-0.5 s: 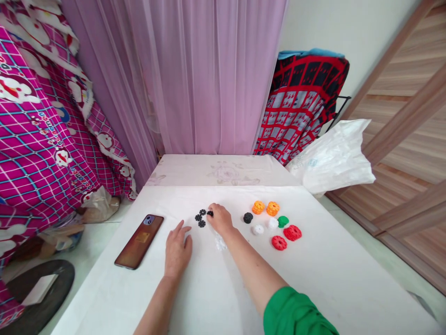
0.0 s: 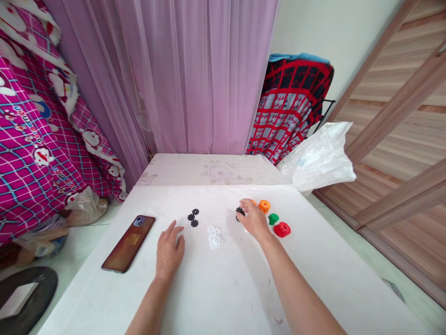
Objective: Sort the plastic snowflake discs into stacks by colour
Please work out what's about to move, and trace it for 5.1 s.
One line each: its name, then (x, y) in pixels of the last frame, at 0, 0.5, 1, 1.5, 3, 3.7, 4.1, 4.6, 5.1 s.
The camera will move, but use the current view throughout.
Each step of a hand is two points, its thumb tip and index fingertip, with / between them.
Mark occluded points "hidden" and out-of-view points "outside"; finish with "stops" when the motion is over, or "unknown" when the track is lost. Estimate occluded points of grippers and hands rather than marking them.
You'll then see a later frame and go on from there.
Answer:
black snowflake disc: (195, 211) (195, 211) (195, 211) (203, 216) (241, 215) hidden hidden hidden hidden
black snowflake disc: (194, 223) (194, 223) (194, 223) (194, 223) (196, 223) (242, 214) (241, 215) (241, 215) hidden
black snowflake disc: (191, 217) (191, 217) (191, 217) (191, 217) (191, 217) (191, 217) (191, 217) (191, 220) (240, 212)
right hand: (239, 214)/(239, 204) (244, 215)/(242, 207) (206, 215)/(197, 209) (203, 219)/(200, 209) (196, 226)/(196, 221) (244, 215)/(245, 209) (229, 215)/(225, 214) (192, 223)/(191, 219) (240, 215)/(240, 206)

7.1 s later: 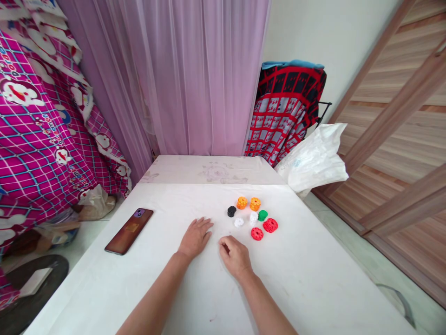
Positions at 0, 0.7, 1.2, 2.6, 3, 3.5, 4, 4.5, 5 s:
white snowflake disc: hidden (207, 236) (206, 235) (239, 221) (239, 221) (239, 221) (239, 221) hidden hidden
white snowflake disc: hidden hidden hidden (208, 237) (208, 237) (210, 235) (216, 236) (241, 218) (240, 221)
left hand: (209, 233)/(214, 225) (186, 232)/(190, 223) (187, 232)/(190, 224) (187, 232)/(191, 224) (187, 233)/(191, 224) (182, 230)/(186, 222) stops
right hand: (224, 246)/(219, 248) (211, 241)/(207, 232) (211, 239)/(207, 230) (249, 232)/(245, 232) (247, 230)/(243, 231) (216, 238)/(213, 232) (219, 242)/(219, 234) (241, 223)/(243, 217) (221, 235)/(216, 231)

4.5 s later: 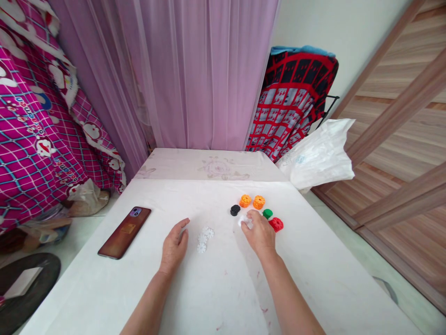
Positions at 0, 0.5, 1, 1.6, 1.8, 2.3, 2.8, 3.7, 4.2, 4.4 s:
white snowflake disc: (210, 233) (210, 233) (213, 232) (246, 218) (243, 220) (243, 220) (243, 220) hidden hidden hidden
white snowflake disc: (206, 230) (206, 230) (206, 230) (206, 230) (206, 230) (206, 230) (211, 231) (244, 218) stops
right hand: (245, 223)/(247, 216) (224, 235)/(219, 231) (218, 236)/(216, 231) (246, 222)/(248, 216) (246, 221)/(245, 218) (213, 234)/(201, 229) (212, 236)/(212, 224) (246, 223)/(250, 214) (242, 222)/(248, 212) (243, 221)/(246, 212)

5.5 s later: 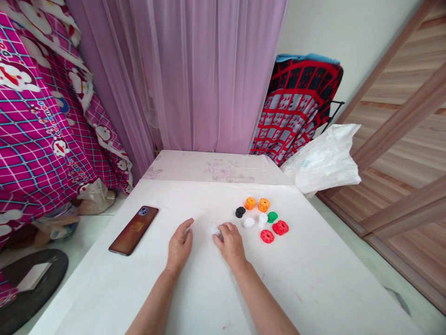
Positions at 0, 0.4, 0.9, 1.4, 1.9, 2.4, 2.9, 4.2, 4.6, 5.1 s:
white snowflake disc: (217, 232) (242, 225) (250, 219) (249, 221) hidden hidden hidden hidden hidden hidden
white snowflake disc: (216, 235) (216, 235) (216, 235) (216, 228) (238, 232) (251, 220) (250, 221) hidden hidden hidden
white snowflake disc: hidden hidden hidden hidden (212, 230) (212, 230) (212, 230) (248, 221) stops
left hand: (189, 230)/(192, 221) (190, 230)/(192, 221) (190, 230)/(193, 221) (190, 230)/(193, 221) (191, 230)/(193, 222) (191, 230)/(193, 222) (188, 229)/(192, 221) (190, 229)/(193, 221) (204, 243)/(202, 228) (215, 258)/(214, 242)
right hand: (217, 235)/(216, 230) (241, 227)/(242, 222) (251, 221)/(252, 217) (218, 232)/(213, 225) (238, 237)/(239, 227) (252, 222)/(254, 214) (213, 235)/(210, 229) (258, 225)/(256, 221) (269, 260)/(261, 257) (250, 246)/(247, 232)

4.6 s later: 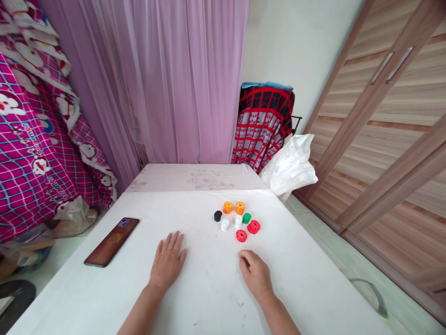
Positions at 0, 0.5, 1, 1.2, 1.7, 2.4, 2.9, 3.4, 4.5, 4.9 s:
pile of coloured snowflake discs: (237, 221) (237, 221) (237, 221) (237, 221) (237, 221) (233, 221) (213, 230) (210, 232) (199, 232) (199, 225)
left hand: (184, 250)/(183, 236) (195, 263)/(194, 248) (200, 271)/(197, 253) (199, 271)/(197, 252) (198, 265)/(195, 248) (186, 276)/(189, 256) (205, 254)/(193, 230) (218, 263)/(214, 237) (191, 263)/(187, 230) (195, 232)/(198, 215)
right hand: (244, 259)/(238, 258) (228, 248)/(226, 236) (228, 250)/(225, 240) (229, 254)/(223, 249) (272, 215)/(265, 212) (235, 199)/(229, 201) (197, 215)/(196, 210) (242, 216)/(245, 210) (213, 256)/(212, 225) (208, 227)/(197, 209)

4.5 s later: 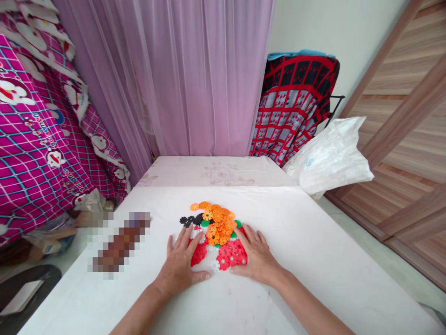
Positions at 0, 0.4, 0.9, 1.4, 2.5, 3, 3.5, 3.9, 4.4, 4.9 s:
pile of coloured snowflake discs: (216, 234) (216, 227) (209, 235) (212, 239) (212, 224) (212, 215) stops
left hand: (208, 271)/(202, 232) (211, 235)/(214, 215) (200, 214)/(198, 206) (201, 278)/(201, 239) (205, 245)/(196, 218) (216, 260)/(207, 225) (180, 232)/(183, 221) stops
right hand: (233, 265)/(230, 226) (226, 229)/(213, 208) (206, 208)/(206, 202) (232, 263)/(234, 229) (222, 254)/(225, 225) (237, 237)/(231, 220) (232, 230)/(228, 223) (225, 229)/(222, 228) (225, 229)/(222, 229) (221, 233)/(217, 228)

